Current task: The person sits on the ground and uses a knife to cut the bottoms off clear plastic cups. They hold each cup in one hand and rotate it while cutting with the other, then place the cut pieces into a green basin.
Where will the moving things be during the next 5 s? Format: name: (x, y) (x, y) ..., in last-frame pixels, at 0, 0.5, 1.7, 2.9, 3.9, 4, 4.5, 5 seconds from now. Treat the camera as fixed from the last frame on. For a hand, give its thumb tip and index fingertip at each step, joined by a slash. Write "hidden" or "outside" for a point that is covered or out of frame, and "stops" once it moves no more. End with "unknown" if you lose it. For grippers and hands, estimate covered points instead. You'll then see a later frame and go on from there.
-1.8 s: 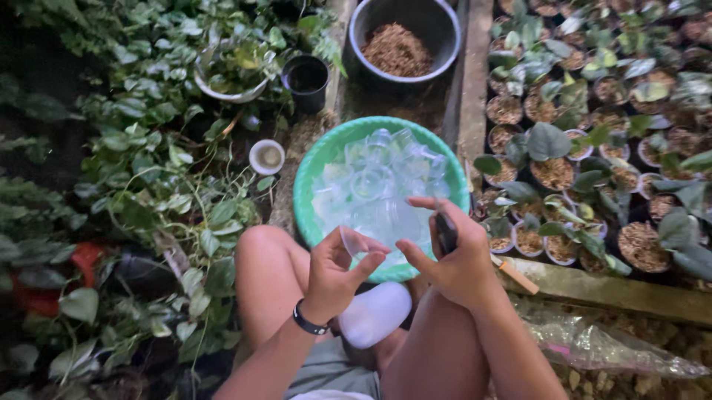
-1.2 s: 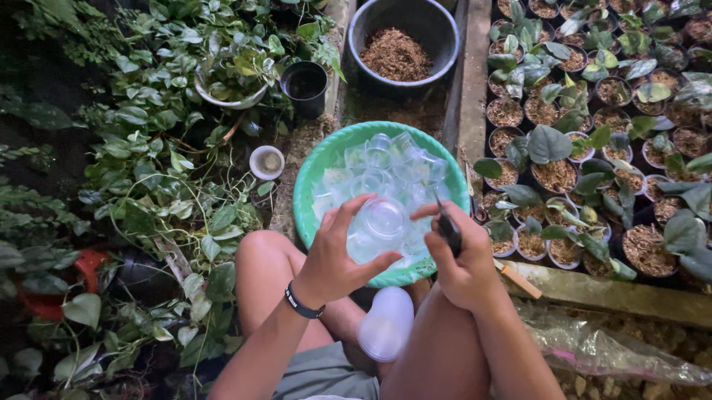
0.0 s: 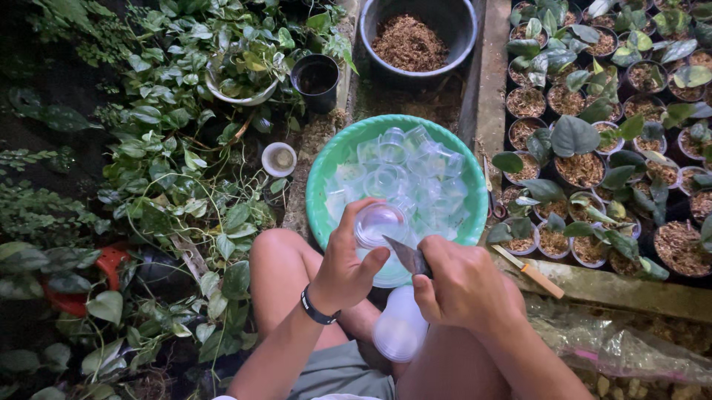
knife with dark handle: (408, 257) (466, 210) (424, 237) (451, 220) (421, 241) (419, 240) (413, 247) (398, 263)
clear plastic cup: (382, 233) (359, 242) (364, 247) (343, 255) (375, 240) (378, 242) (374, 240) (370, 246)
left hand: (390, 249)/(380, 198) (348, 240)/(353, 200) (351, 243)/(358, 201) (326, 260)/(340, 210) (377, 257)/(361, 204) (381, 258)/(369, 204) (390, 261)/(366, 197) (386, 269)/(370, 207)
right hand: (414, 273)/(426, 256) (461, 226)/(473, 223) (431, 248)/(442, 242) (444, 233)/(462, 232) (426, 259)/(415, 220) (426, 259)/(414, 217) (417, 264)/(414, 233) (400, 279)/(414, 263)

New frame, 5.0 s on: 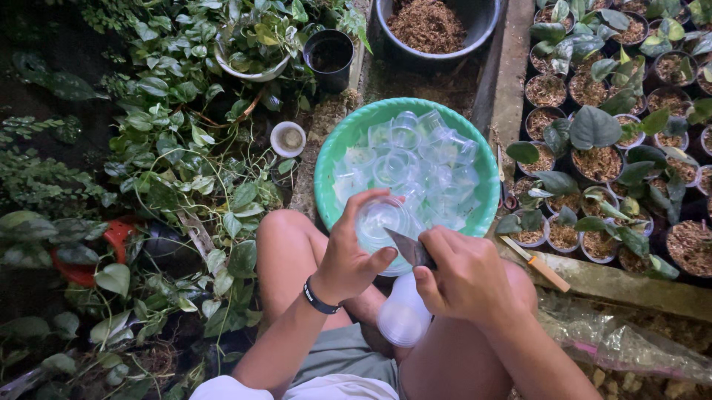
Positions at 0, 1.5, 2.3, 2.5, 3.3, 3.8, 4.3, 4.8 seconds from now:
knife with dark handle: (411, 249) (456, 241) (444, 238) (437, 231) (417, 249) (415, 249) (442, 241) (406, 259)
clear plastic cup: (383, 231) (401, 236) (388, 221) (382, 223) (389, 226) (387, 231) (367, 239) (377, 238)
left hand: (399, 254)/(383, 191) (400, 262)/(387, 187) (414, 249)/(388, 179) (403, 249)/(385, 185) (410, 250)/(386, 187) (406, 250)/(387, 197) (369, 255)/(363, 197) (393, 263)/(378, 199)
right hand: (412, 265)/(426, 250) (427, 256)/(432, 204) (436, 258)/(429, 223) (445, 252)/(436, 228) (427, 268)/(432, 249) (423, 265)/(435, 247) (443, 255)/(451, 241) (411, 278)/(422, 256)

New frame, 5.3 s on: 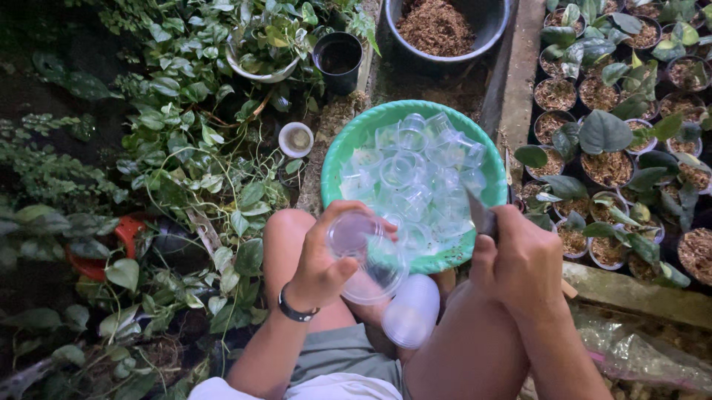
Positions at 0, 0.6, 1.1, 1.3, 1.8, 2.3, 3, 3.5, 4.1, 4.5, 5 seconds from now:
knife with dark handle: (481, 216) (411, 265) (417, 264) (416, 267) (453, 252) (447, 250) (435, 250) (424, 248) (420, 258) (417, 254) (463, 219)
clear plastic cup: (366, 254) (382, 247) (383, 246) (385, 248) (372, 252) (397, 239) (390, 239) (392, 236) (394, 242) (392, 238) (366, 244)
left hand: (353, 263)/(371, 211) (393, 274)/(388, 207) (402, 271)/(387, 206) (399, 274)/(390, 212) (370, 272)/(377, 213) (405, 273)/(381, 215) (400, 258)/(387, 199) (395, 268)/(390, 196) (409, 269)/(401, 206) (404, 258)/(396, 203) (357, 253)/(366, 204)
right hand: (476, 232)/(487, 221) (416, 284)/(429, 263) (424, 283)/(430, 261) (424, 284)/(433, 260) (457, 266)/(461, 244) (454, 268)/(434, 217) (443, 271)/(424, 219) (434, 270)/(434, 248) (429, 280)/(431, 258) (425, 274)/(433, 254) (464, 238)/(475, 230)

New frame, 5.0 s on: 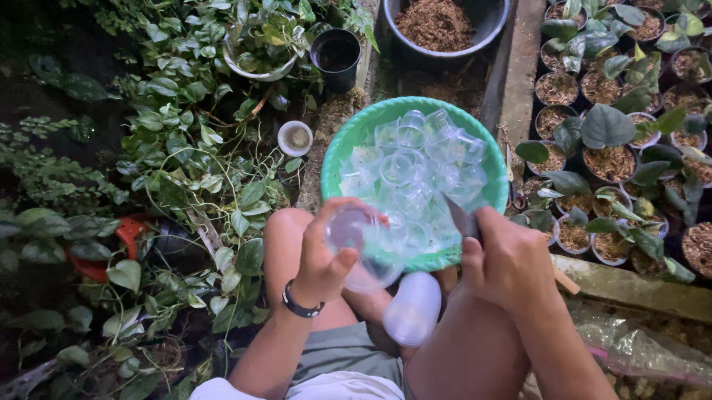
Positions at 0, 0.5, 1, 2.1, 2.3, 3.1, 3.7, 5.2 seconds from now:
knife with dark handle: (463, 219) (406, 265) (411, 265) (444, 250) (477, 233) (501, 215) (487, 218) (459, 203)
clear plastic cup: (365, 246) (374, 246) (378, 252) (359, 257) (363, 234) hidden hidden hidden
clear plastic cup: hidden hidden hidden hidden hidden hidden (381, 332) (412, 179)
stack of clear plastic cups: (412, 310) (412, 310) (412, 310) (412, 310) (412, 310) (412, 304) (407, 303) (400, 302)
left hand: (355, 255)/(364, 205) (383, 271)/(381, 208) (379, 269)/(391, 223) (347, 275)/(367, 218) (355, 248)/(367, 196) (402, 308)/(403, 280) (371, 309)/(377, 296) (427, 201)/(413, 135)
right hand: (464, 238)/(475, 229) (414, 285)/(425, 263) (419, 282)/(438, 262) (448, 268)/(454, 246) (477, 249)/(470, 233) (507, 235)/(491, 231) (493, 233)/(477, 229) (460, 224)/(465, 201)

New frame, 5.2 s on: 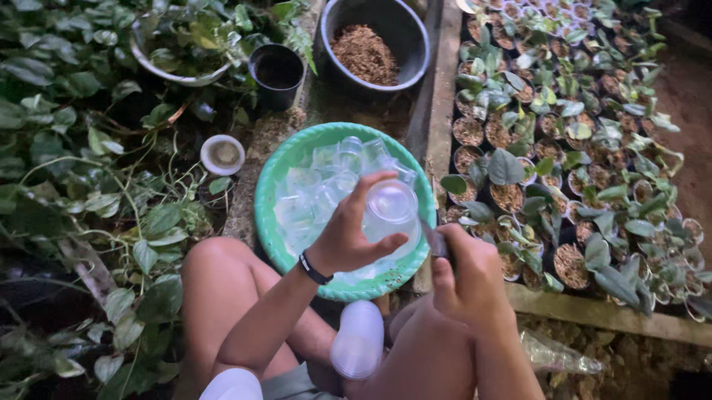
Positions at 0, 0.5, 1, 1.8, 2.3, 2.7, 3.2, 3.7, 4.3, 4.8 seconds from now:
knife with dark handle: (434, 240) (403, 246) (401, 245) (398, 256) (398, 254) (451, 225) (404, 257) (398, 256) (431, 246) (430, 241)
clear plastic cup: (390, 216) (382, 216) (380, 221) (375, 226) (376, 229) (346, 224) (367, 227) (372, 233) (365, 230) (393, 223)
left hand: (406, 238)/(391, 173) (394, 242)/(381, 181) (392, 239)/(378, 185) (388, 250)/(375, 187) (391, 250)/(375, 192) (353, 232)/(346, 182) (381, 252)/(372, 190) (382, 257)/(372, 200) (376, 257)/(364, 192) (375, 234)/(383, 188)
right hand: (436, 260)/(438, 237) (407, 266)/(411, 249) (402, 263)/(415, 250) (400, 274)/(410, 259) (401, 271)/(413, 257) (448, 239)/(456, 236) (405, 275)/(412, 256) (399, 272)/(412, 255) (429, 264)/(424, 227) (431, 261)/(428, 217)

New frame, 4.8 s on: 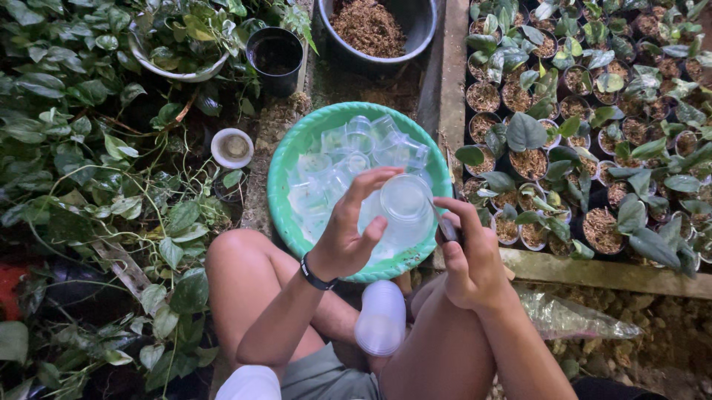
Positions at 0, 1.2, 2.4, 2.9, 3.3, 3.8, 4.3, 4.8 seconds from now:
knife with dark handle: (444, 223) (416, 233) (429, 222) (412, 241) (430, 233) (442, 222) (437, 223) (419, 232)
clear plastic cup: (403, 208) (391, 212) (381, 218) (374, 216) (379, 214) (392, 212) stops
left hand: (385, 220)/(390, 172) (412, 238)/(396, 174) (384, 225)/(381, 182) (390, 242)/(377, 179) (402, 249)/(372, 176) (382, 231)/(389, 170) (414, 250)/(400, 184) (408, 244)/(391, 175)
right hand: (445, 244)/(440, 198) (423, 254)/(424, 233) (437, 238)/(446, 236) (419, 261)/(425, 241) (432, 251)/(431, 231) (446, 240)/(438, 222) (442, 242)/(435, 217) (428, 254)/(428, 235)

